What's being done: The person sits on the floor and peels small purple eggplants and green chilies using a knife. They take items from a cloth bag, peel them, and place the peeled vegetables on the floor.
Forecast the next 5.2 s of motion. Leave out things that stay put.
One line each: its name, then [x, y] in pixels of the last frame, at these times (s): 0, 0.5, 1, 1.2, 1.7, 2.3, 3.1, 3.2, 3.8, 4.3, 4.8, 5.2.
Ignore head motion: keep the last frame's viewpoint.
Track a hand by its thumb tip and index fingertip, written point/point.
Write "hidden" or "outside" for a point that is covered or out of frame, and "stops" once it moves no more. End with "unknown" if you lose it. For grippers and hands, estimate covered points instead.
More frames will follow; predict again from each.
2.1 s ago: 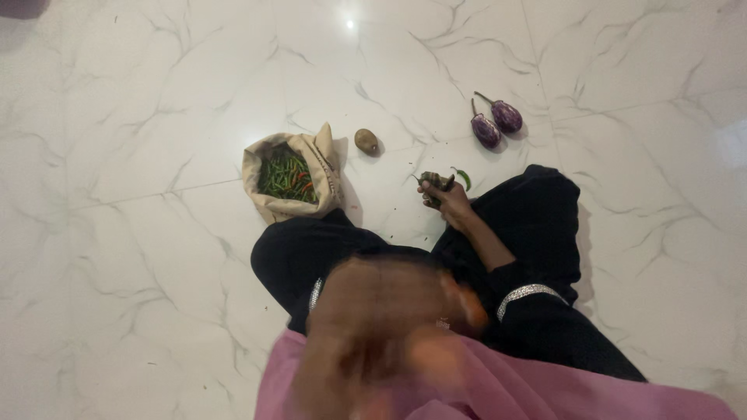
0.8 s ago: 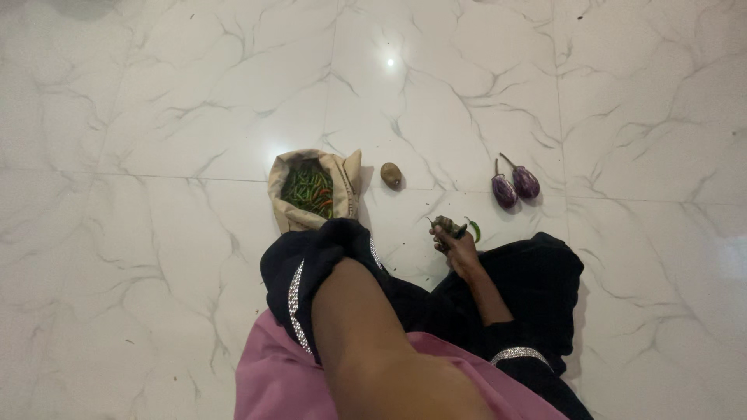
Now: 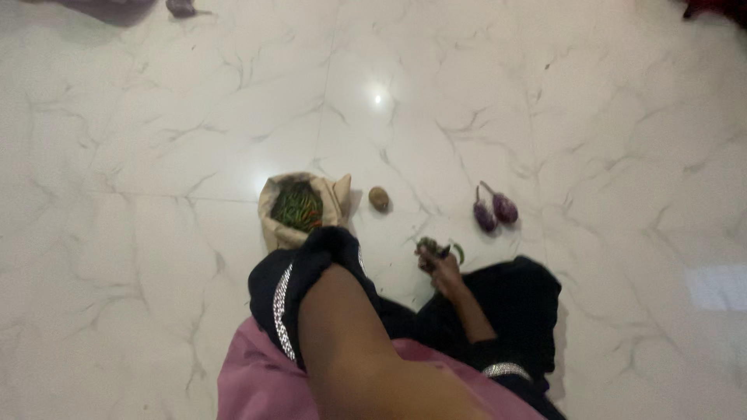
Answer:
small green striped cutting tool: [427, 249] [436, 242] [437, 243] [448, 241] [447, 235] [453, 240] [437, 250] [434, 249] [431, 251] [431, 253] [440, 247] [459, 245]
dark green chili: [444, 251] [451, 244] [452, 246] [462, 244] [459, 241] [427, 230] [427, 235] [426, 230] [423, 231] [423, 229] [432, 231] [454, 238]
right hand: [421, 251]/[419, 248] [431, 242]/[428, 241] [433, 240]/[430, 241] [441, 236]/[439, 236] [441, 235]/[439, 231] [446, 242]/[446, 225] [437, 253]/[432, 232] [434, 252]/[430, 232] [429, 253]/[429, 236] [431, 253]/[429, 238] [438, 250]/[437, 237] [459, 246]/[464, 241]

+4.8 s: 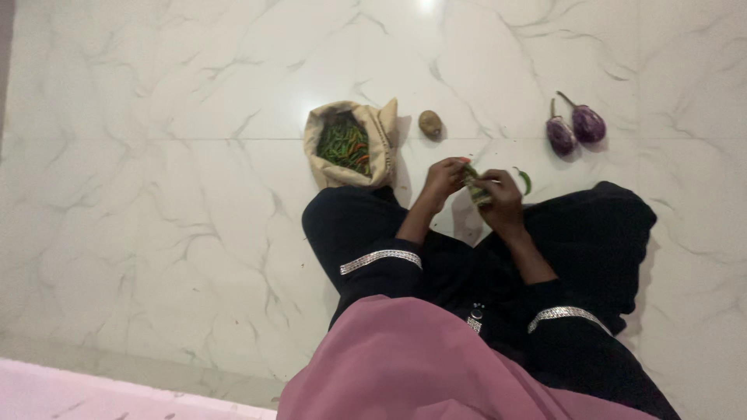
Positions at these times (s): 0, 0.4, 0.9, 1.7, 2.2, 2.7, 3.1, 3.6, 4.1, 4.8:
small green striped cutting tool: [477, 190] [501, 184] [501, 184] [493, 178] [473, 196] [475, 199] stops
dark green chili: [469, 171] [496, 177] hidden hidden [517, 184] stops
small chili pepper: hidden hidden hidden [448, 159] [467, 172] stops
left hand: [462, 162]/[470, 160] [378, 115]/[375, 106] [348, 143]/[343, 141] [445, 153]/[447, 144] [466, 170]/[470, 168] [463, 169]/[470, 175] stops
right hand: [476, 193]/[474, 179] [502, 186]/[508, 180] [496, 184]/[503, 179] [497, 180]/[494, 156] [478, 194]/[472, 171] [478, 195]/[472, 174] [476, 194]/[471, 175] [478, 192]/[475, 173] [476, 195]/[473, 177] [477, 200]/[471, 178]

